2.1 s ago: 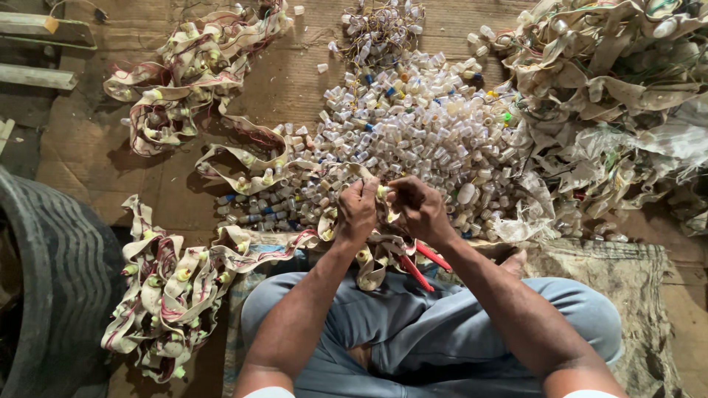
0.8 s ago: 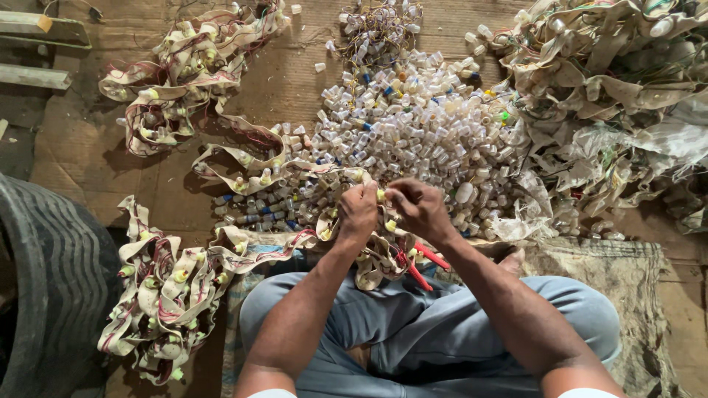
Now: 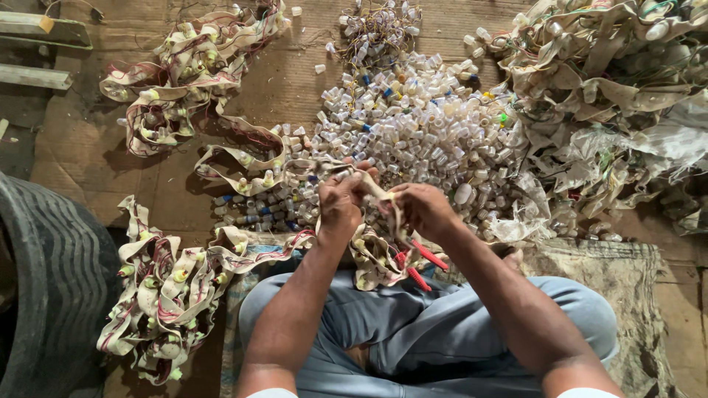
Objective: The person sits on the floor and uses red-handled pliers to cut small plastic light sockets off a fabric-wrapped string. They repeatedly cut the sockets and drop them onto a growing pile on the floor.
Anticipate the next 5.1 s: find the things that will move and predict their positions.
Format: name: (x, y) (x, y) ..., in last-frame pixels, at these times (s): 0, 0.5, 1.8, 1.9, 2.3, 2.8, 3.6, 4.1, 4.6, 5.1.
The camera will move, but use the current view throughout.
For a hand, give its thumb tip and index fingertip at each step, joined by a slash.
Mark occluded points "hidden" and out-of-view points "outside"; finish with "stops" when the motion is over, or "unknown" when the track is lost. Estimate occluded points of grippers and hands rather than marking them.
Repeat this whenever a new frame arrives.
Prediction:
fabric-wrapped light string with yellow sockets: (378, 196) (373, 183) (382, 203) (384, 205) (368, 182) (378, 195) (369, 190) (382, 179) (385, 191) (386, 199)
left hand: (356, 175)/(354, 164) (384, 202)/(382, 196) (371, 180)/(367, 195) (373, 183)/(369, 196) (386, 202)/(386, 199) (361, 173)/(361, 173) (369, 178)/(367, 187) (388, 188)/(391, 186) (380, 183)/(386, 184) (382, 189)/(382, 183)
right hand: (403, 195)/(393, 194) (390, 191)/(390, 187) (392, 191)/(387, 186) (396, 182)/(395, 175) (387, 192)/(384, 199) (384, 197)/(381, 212) (382, 208)/(386, 188) (399, 181)/(390, 189) (395, 188)/(396, 191) (430, 173)/(443, 145)

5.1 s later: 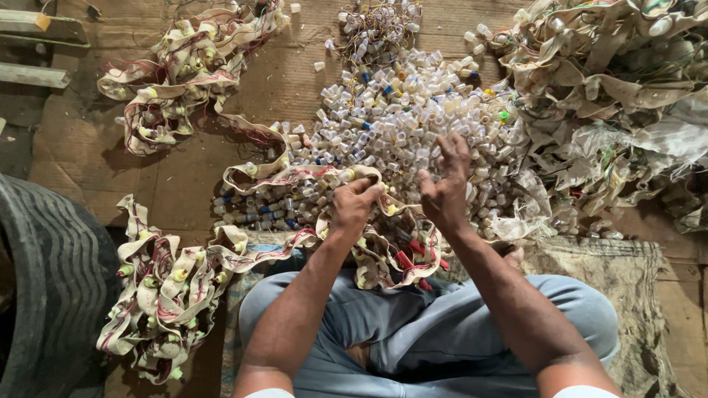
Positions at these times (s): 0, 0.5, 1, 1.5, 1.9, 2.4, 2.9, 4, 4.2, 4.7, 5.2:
fabric-wrapped light string with yellow sockets: (384, 199) (378, 177) (380, 185) (381, 189) (382, 177) (354, 189) (360, 171) (336, 174) stops
left hand: (379, 188)/(379, 182) (378, 208)/(384, 190) (356, 179)/(355, 169) (380, 185)/(381, 185) (381, 174)/(381, 175) (351, 184)/(355, 182) (368, 189)/(372, 186) (344, 170)/(349, 185) stops
right hand: (427, 172)/(440, 144) (396, 186)/(392, 181) (395, 190)/(387, 195) (393, 173)/(392, 189) (391, 169)/(396, 183) (380, 173)/(378, 175) (369, 161)/(363, 159) (364, 184)/(361, 184) (362, 187)/(358, 185) (366, 187)/(368, 190) (366, 188)/(364, 181)

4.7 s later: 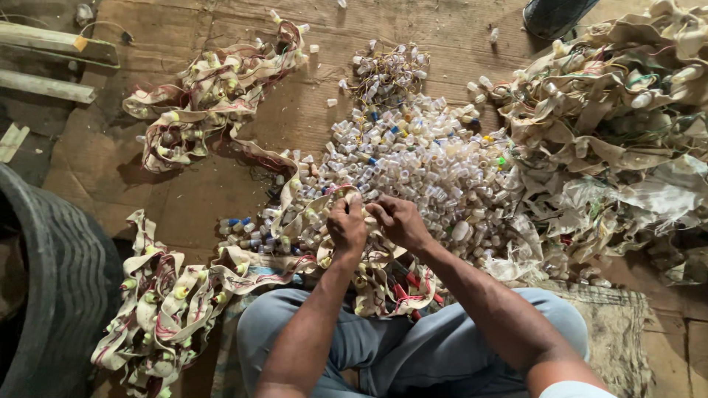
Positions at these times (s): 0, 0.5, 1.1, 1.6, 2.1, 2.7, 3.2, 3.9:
fabric-wrapped light string with yellow sockets: (345, 196) (348, 196) (369, 195) (356, 191) (346, 187) (343, 190) (346, 182) (346, 180)
left hand: (355, 195)/(358, 202) (354, 195)/(357, 207) (382, 218)/(384, 231) (351, 201)/(354, 192) (357, 192)/(354, 202) (357, 196)/(351, 205) (353, 186)/(356, 187) (355, 185)/(359, 195)
right hand: (372, 211)/(373, 214) (372, 212)/(371, 205) (391, 183)/(385, 195) (386, 192)/(377, 194) (372, 207)/(372, 202) (369, 219)/(367, 209) (369, 213)/(373, 208) (368, 214)/(381, 219)

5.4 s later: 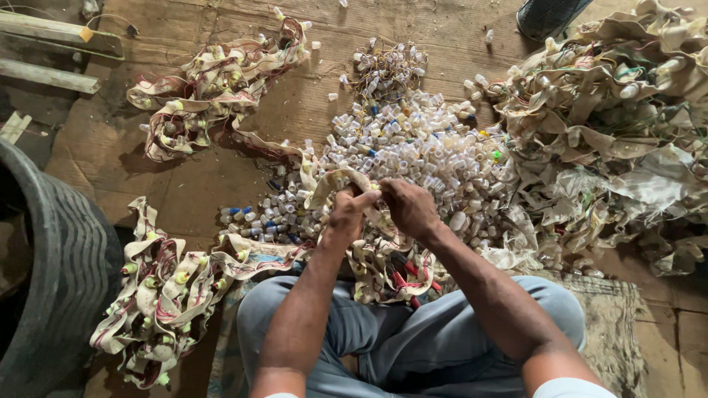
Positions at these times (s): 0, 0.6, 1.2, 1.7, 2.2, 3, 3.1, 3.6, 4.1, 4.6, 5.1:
fabric-wrapped light string with yellow sockets: (361, 185) (390, 203) (390, 204) (376, 191) (369, 184) (366, 182) (369, 182) (363, 195) (360, 206) (352, 198) (351, 187)
red-handled pliers: (405, 273) (405, 273) (405, 273) (405, 273) (405, 273) (405, 273) (405, 273) (405, 273) (405, 273) (405, 273) (410, 258)
left hand: (377, 193)/(374, 191) (383, 198)/(384, 194) (396, 227)/(390, 190) (383, 203)/(385, 198) (379, 197)/(379, 190) (379, 200)/(376, 201) (380, 197)/(379, 199) (332, 168)/(333, 165) (312, 163)/(308, 156) (313, 162)/(313, 156) (331, 164)/(331, 162)
right hand: (381, 192)/(382, 187) (394, 203)/(401, 205) (393, 201)/(391, 201) (396, 193)/(389, 188) (390, 193)/(380, 180) (389, 198)/(381, 185) (390, 198)/(378, 181) (411, 245)/(416, 250) (428, 269)/(436, 245) (408, 217)/(408, 209) (409, 273)/(416, 272)

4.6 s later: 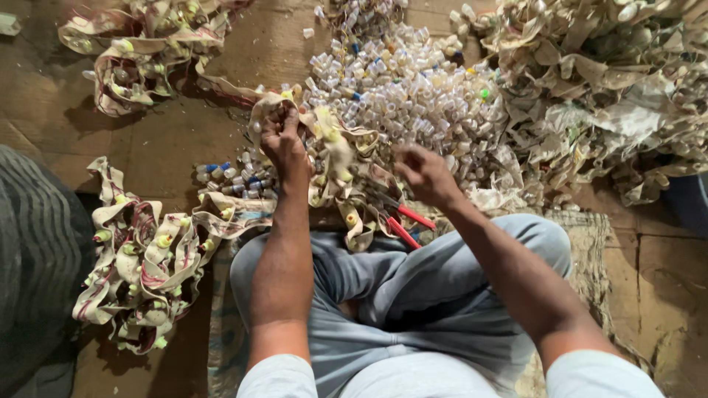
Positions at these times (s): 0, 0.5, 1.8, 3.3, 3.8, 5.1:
fabric-wrapped light string with yellow sockets: (335, 149) (333, 137) (325, 116) (326, 115) (324, 120) (322, 138)
red-handled pliers: (396, 214) (400, 208) (371, 174) stops
left hand: (291, 110)/(290, 104) (310, 113)/(310, 111) (319, 139)/(326, 134) (323, 133)/(327, 136) (315, 144)/(320, 150) (310, 119)/(312, 124)
right hand: (395, 167)/(394, 159) (397, 224)/(404, 223) (377, 198)/(370, 187) (374, 201)/(367, 188) (375, 203)/(358, 186) (359, 183)/(368, 194)

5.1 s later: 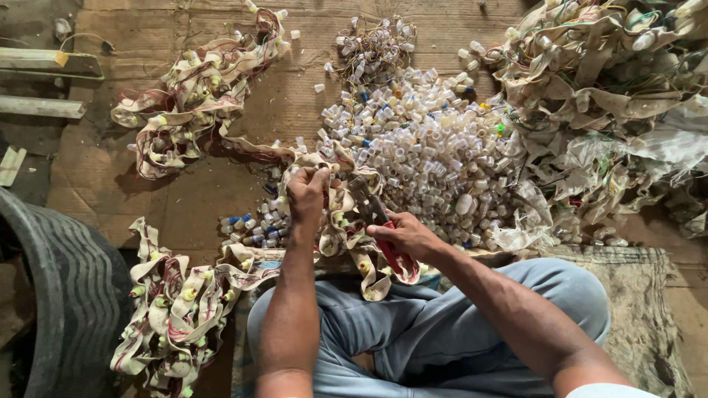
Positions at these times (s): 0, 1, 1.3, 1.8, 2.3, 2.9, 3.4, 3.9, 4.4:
fabric-wrapped light string with yellow sockets: (335, 188) (342, 191) (340, 184) (348, 196) (338, 192) (340, 189) (347, 188) (369, 180) (357, 193)
red-handled pliers: (379, 223) (373, 218) (371, 226) (383, 217) (381, 226) (381, 214) (393, 203) (401, 223) (436, 226)
left hand: (324, 171)/(325, 176) (332, 180)/(324, 172) (330, 183)/(319, 182) (337, 181)/(330, 187) (329, 183)/(332, 196) (322, 177)/(331, 186) (332, 178)/(325, 160) (375, 198)/(369, 161) (339, 170)/(333, 159)
right hand: (371, 230)/(381, 239) (379, 243)/(371, 235) (377, 245)/(368, 236) (384, 232)/(377, 225) (385, 244)/(380, 235) (383, 229)/(374, 219) (398, 211)/(401, 210) (382, 188)/(380, 190) (378, 205)/(383, 200)

